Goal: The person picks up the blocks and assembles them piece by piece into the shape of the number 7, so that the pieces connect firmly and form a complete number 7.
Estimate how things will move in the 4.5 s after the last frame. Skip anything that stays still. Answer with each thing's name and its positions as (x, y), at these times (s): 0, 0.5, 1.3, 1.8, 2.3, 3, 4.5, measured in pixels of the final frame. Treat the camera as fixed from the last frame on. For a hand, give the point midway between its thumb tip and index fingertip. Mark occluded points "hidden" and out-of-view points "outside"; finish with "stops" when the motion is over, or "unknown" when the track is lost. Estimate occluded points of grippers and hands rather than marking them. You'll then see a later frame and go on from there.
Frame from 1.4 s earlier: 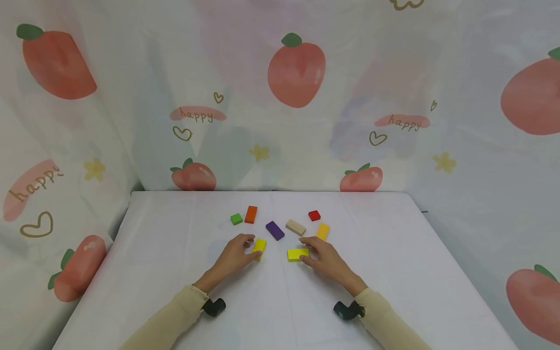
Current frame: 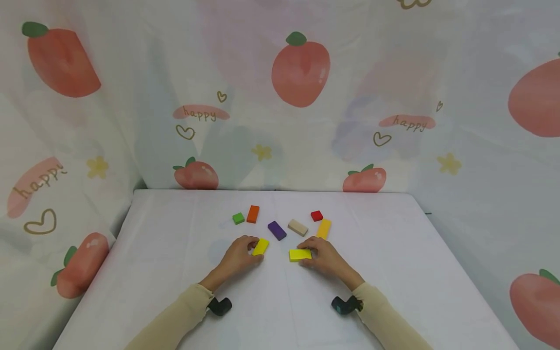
bright yellow rectangular block: (261, 248) (261, 247) (269, 257) (276, 262) (280, 264) stops
left hand: (271, 248) (270, 249) (278, 259) (286, 264) stops

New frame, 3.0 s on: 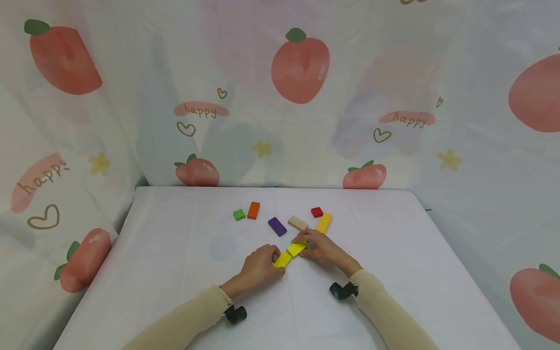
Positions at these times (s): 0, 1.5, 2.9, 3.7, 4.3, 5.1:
left hand: (292, 264) (289, 261) (294, 264) (296, 264) (297, 261) (302, 256)

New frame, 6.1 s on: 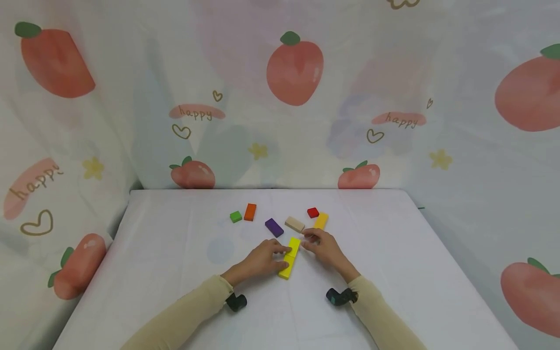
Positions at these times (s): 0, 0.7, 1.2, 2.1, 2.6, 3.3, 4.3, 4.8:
right hand: (312, 238) (314, 228) (311, 228) (315, 227) (317, 225) (319, 222) stops

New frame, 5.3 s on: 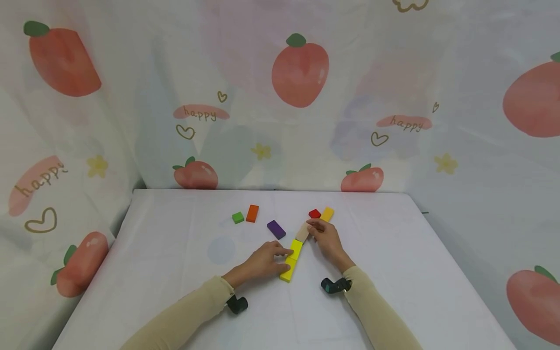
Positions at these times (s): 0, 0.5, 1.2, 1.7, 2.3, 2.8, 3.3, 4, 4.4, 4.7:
right hand: (317, 224) (314, 227) (314, 229) (313, 229) (313, 229) (312, 230) stops

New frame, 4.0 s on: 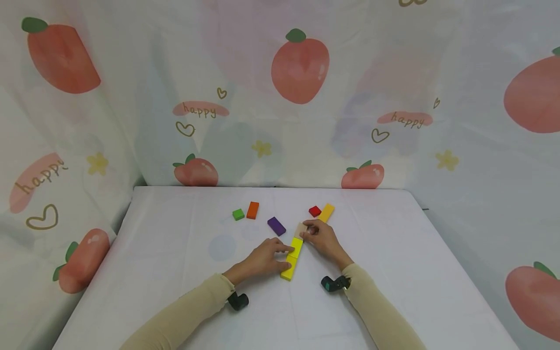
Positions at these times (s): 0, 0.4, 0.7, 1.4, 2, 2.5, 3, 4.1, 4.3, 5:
left hand: (302, 257) (302, 258) (302, 257) (303, 251) (305, 242) (307, 245) unknown
right hand: (312, 229) (312, 229) (311, 231) (311, 233) (311, 233) (311, 232) (313, 232) (327, 219) (331, 216) (342, 210)

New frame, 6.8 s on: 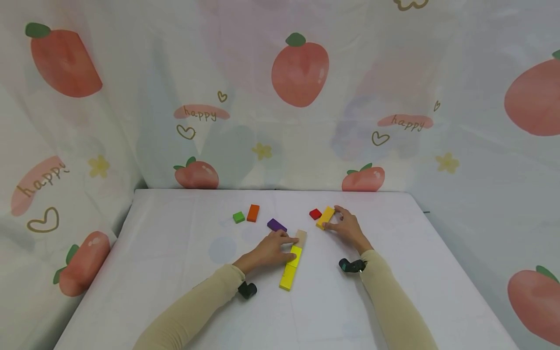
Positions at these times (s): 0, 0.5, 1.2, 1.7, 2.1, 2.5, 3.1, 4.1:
long golden-yellow block: (326, 218) (325, 217) (325, 216) (324, 216) (324, 218) (324, 217) (321, 216) (312, 217)
right hand: (339, 215) (338, 215) (338, 214) (336, 213) (338, 214) (338, 213) (335, 212) (326, 213)

